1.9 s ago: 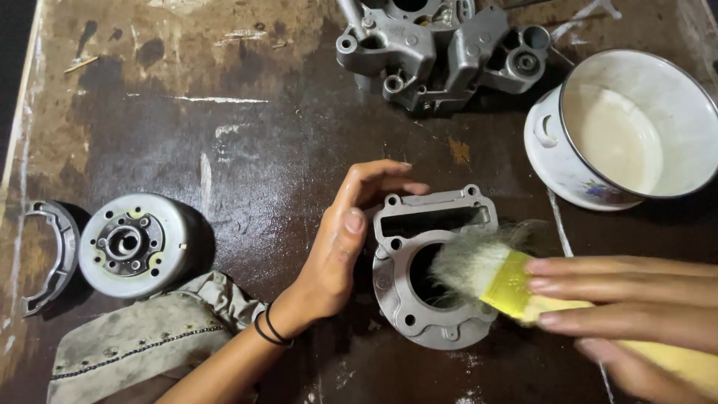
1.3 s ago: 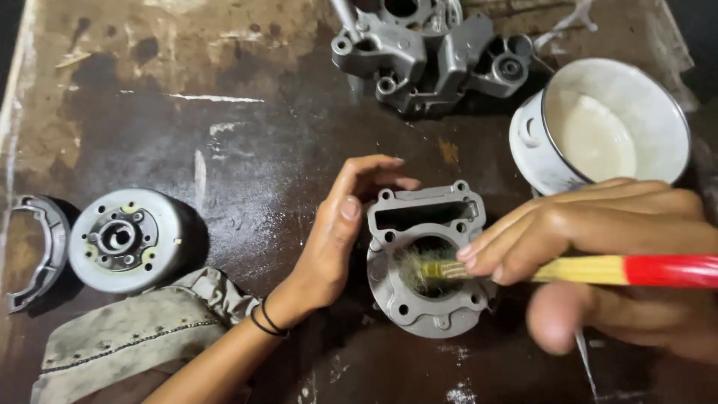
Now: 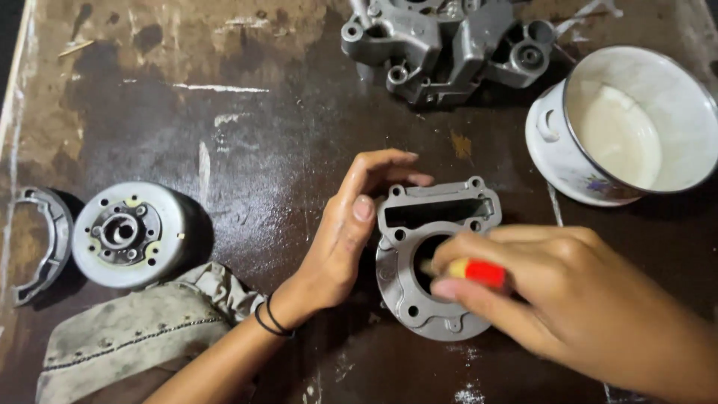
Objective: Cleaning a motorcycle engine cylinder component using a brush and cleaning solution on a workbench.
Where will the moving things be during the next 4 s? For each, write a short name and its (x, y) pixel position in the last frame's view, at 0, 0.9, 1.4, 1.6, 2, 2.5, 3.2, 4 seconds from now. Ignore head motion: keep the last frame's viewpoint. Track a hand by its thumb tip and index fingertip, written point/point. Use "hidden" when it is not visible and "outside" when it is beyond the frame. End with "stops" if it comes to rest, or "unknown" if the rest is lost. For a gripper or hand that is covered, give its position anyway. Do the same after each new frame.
wooden paintbrush with red tip: (457, 269) (466, 257) (527, 243) (484, 248) (547, 278) (446, 267) (477, 242) (509, 274)
left hand: (363, 204)/(407, 156) (373, 199)/(410, 160) (377, 201)/(412, 161) (379, 204)/(416, 161) (379, 205)/(416, 163) (382, 203)/(419, 165) stops
right hand: (454, 302)/(448, 267) (499, 290)/(469, 253) (549, 240)/(492, 261) (525, 244)/(477, 258) (551, 305)/(500, 268) (452, 308)/(445, 271) (486, 246)/(483, 258) (471, 300)/(456, 274)

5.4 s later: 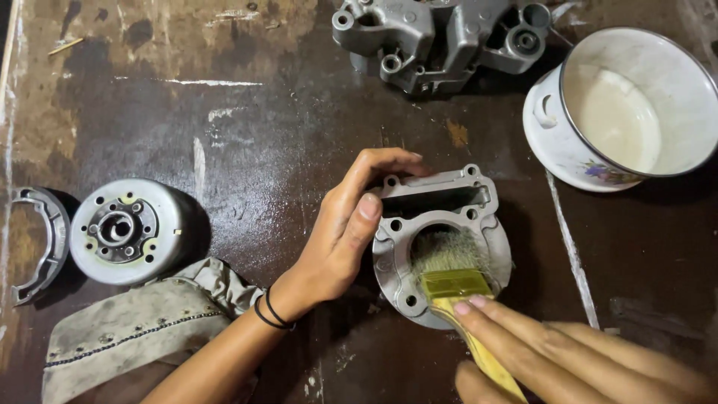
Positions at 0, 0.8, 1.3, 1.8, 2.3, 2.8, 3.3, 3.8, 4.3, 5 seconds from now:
wooden paintbrush with red tip: (471, 328) (476, 283) (505, 295) (462, 285) (496, 243) (527, 248) (484, 238) (534, 248) (483, 240) (496, 237)
right hand: (648, 316)/(611, 287) (472, 305)/(455, 274) (472, 305)/(466, 273) (461, 308)/(449, 271) (478, 280)/(468, 257) (522, 245)/(505, 241) (487, 242)/(471, 242) (500, 239)/(480, 247) (480, 245)/(472, 247) (485, 239)/(473, 238)

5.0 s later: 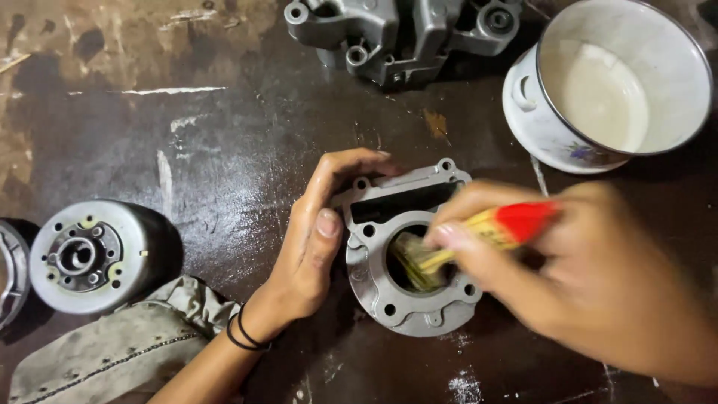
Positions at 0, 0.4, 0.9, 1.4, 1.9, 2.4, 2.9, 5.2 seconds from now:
wooden paintbrush with red tip: (471, 236) (524, 244) (486, 237) (504, 237) (538, 247) (493, 252) (526, 244) hidden
left hand: (331, 217)/(379, 156) (335, 216)/(377, 156) (335, 217)/(375, 158) (341, 213)/(380, 157) (344, 210)/(380, 155) (339, 219)/(380, 154) (342, 216)/(385, 152) (340, 212)/(384, 156)
right hand: (459, 239)/(449, 237) (508, 225)/(482, 236) (482, 230)/(464, 236) (502, 221)/(482, 230) (549, 219)/(520, 234) (483, 254)/(466, 260) (488, 247)/(472, 258) unknown

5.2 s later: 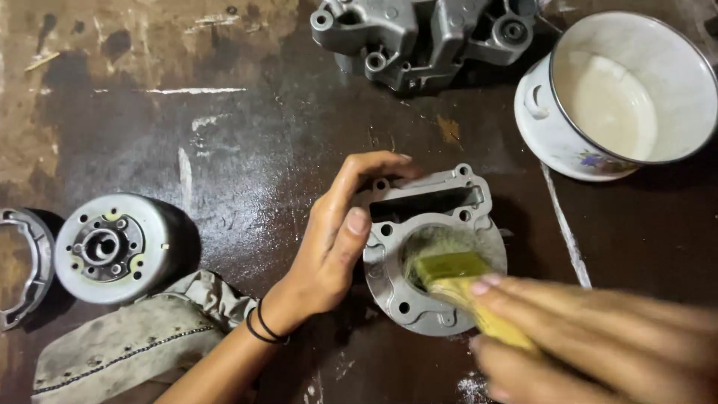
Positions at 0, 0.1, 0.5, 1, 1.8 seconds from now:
wooden paintbrush with red tip: hidden (494, 304) (490, 349) hidden hidden
left hand: (363, 211)/(401, 160) (363, 209)/(400, 157) (362, 213)/(401, 160) (352, 217)/(395, 166) (304, 204)/(382, 146)

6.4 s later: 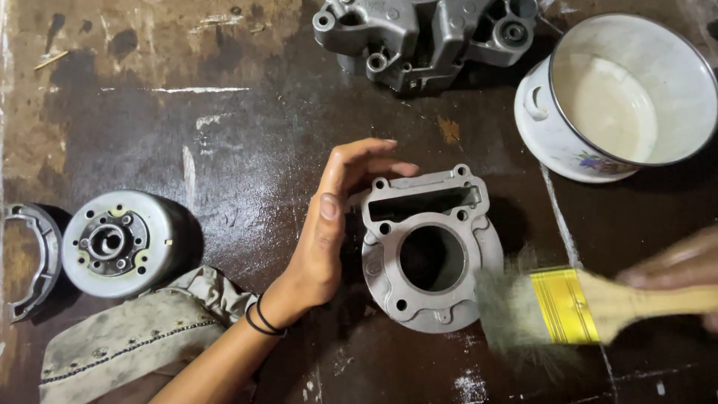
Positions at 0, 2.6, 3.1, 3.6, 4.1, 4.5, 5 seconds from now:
wooden paintbrush with red tip: hidden hidden hidden hidden (636, 125) (691, 84) (602, 208)
finned metal engine cylinder: (431, 249) (434, 194) (415, 152) (421, 184) (444, 240) stops
left hand: (329, 203)/(387, 143) (439, 259)/(450, 141) (405, 113)/(400, 114) (386, 136)/(413, 166) (424, 303)/(394, 238) (406, 321)/(390, 275) (408, 320)/(389, 276)

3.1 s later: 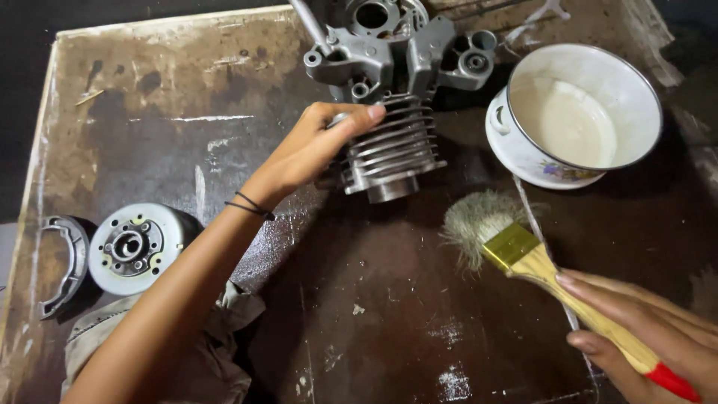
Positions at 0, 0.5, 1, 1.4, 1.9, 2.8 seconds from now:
wooden paintbrush with red tip: hidden hidden (588, 127) (605, 84) (487, 151) (483, 190)
finned metal engine cylinder: (388, 148) (392, 172) (409, 213) (411, 222) stops
left hand: (374, 113)/(377, 120) (358, 130)/(387, 160) (390, 262)/(370, 217) (384, 291)/(369, 250) (384, 288)/(366, 248) (359, 267)/(360, 258)

